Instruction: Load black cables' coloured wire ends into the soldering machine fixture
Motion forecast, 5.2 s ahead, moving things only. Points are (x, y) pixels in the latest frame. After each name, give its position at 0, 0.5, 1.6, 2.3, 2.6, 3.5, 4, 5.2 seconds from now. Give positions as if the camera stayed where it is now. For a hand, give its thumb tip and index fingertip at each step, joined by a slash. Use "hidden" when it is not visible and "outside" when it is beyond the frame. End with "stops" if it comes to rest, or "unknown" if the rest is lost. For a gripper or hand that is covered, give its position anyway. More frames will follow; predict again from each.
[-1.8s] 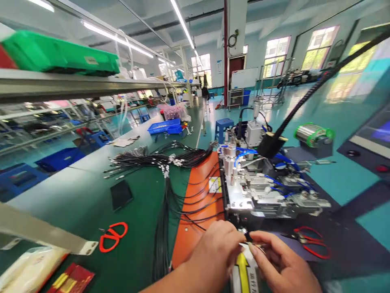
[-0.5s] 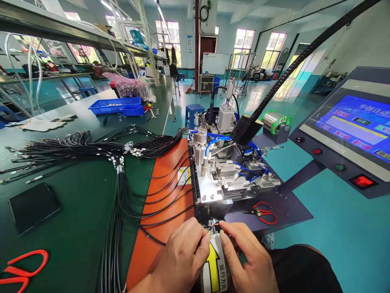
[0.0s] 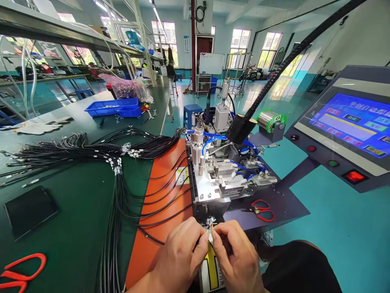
left hand: (205, 237)/(205, 245) (206, 239)/(206, 246) (203, 235)/(212, 228) (199, 232)/(210, 224) (200, 233)/(210, 226) (196, 233)/(209, 224) (198, 231)/(208, 224) (201, 230)/(208, 226)
right hand: (218, 236)/(212, 238) (219, 219)/(217, 227) (219, 214)/(217, 228) (218, 213)/(216, 223) (218, 215)/(215, 224) (216, 212)/(216, 225) (217, 213)/(216, 226) (218, 217)/(219, 228)

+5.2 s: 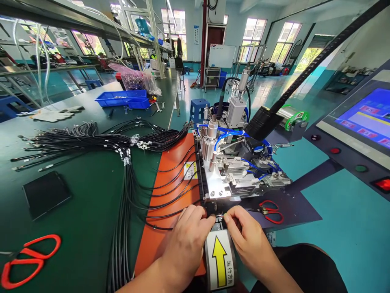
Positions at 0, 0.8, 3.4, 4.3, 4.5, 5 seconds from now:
black cable with coloured wire ends: (158, 228) (157, 229) (166, 219) stops
black cable with coloured wire ends: hidden hidden hidden (195, 243) (170, 223) (163, 230)
left hand: (209, 226)/(216, 222) (208, 225)/(216, 220) (210, 266)/(212, 260) (190, 242)/(193, 251) (224, 242)/(226, 248) (222, 236)/(218, 245)
right hand: (227, 214)/(227, 226) (226, 213)/(221, 215) (167, 274)/(171, 274) (233, 263)/(221, 246) (253, 230)/(236, 231) (239, 230)/(234, 224)

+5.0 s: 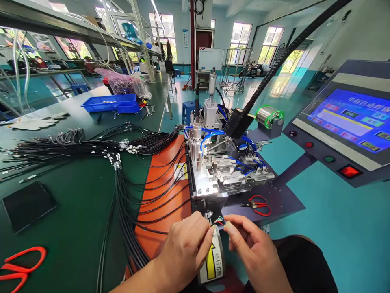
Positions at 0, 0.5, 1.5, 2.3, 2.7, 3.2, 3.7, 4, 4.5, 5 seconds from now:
left hand: (211, 232)/(208, 240) (211, 231)/(208, 241) (211, 232)/(209, 241) (212, 235)/(208, 246) (212, 234)/(209, 244) (208, 232)/(208, 238) (197, 227)/(208, 219) (197, 226)/(208, 219) (196, 225)/(206, 219) (196, 223)/(204, 220)
right hand: (227, 224)/(223, 220) (226, 217)/(223, 217) (220, 223)/(215, 225) (221, 226)/(216, 233) (225, 217)/(223, 226) (219, 215)/(221, 229) (214, 208)/(215, 218) stops

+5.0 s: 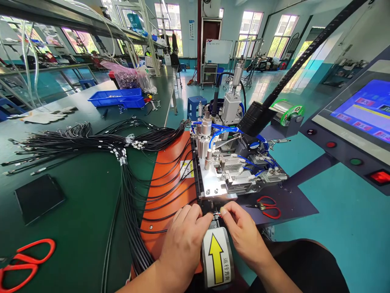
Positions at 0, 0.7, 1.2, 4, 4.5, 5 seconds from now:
black cable with coloured wire ends: (155, 232) (156, 230) (156, 230) (164, 219) stops
black cable with coloured wire ends: hidden hidden hidden hidden (145, 267) (194, 247)
left hand: (203, 223)/(211, 221) (206, 223)/(211, 221) (206, 223)/(211, 222) (184, 256)/(189, 247) (126, 255)/(130, 267) (182, 245)/(188, 249)

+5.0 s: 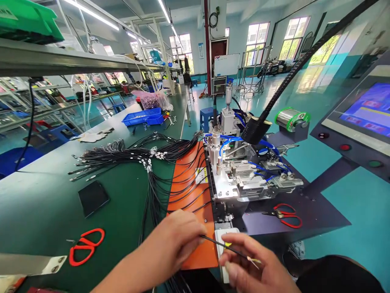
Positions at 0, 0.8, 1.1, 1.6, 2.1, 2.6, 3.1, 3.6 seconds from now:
black cable with coloured wire ends: (210, 239) (179, 226) stops
left hand: (199, 235)/(205, 241) (226, 234)/(227, 241) (226, 236)/(227, 242) (227, 236)/(226, 243) (228, 238)/(229, 243) (228, 238)/(228, 244) (229, 240)/(229, 247) (230, 240)/(229, 248)
right hand: (233, 255)/(225, 238) (248, 236)/(243, 220) (247, 240)/(239, 220) (238, 228)/(237, 233) (239, 226)/(234, 222) (239, 225)/(234, 223) (241, 224)/(238, 230) (241, 227)/(238, 230)

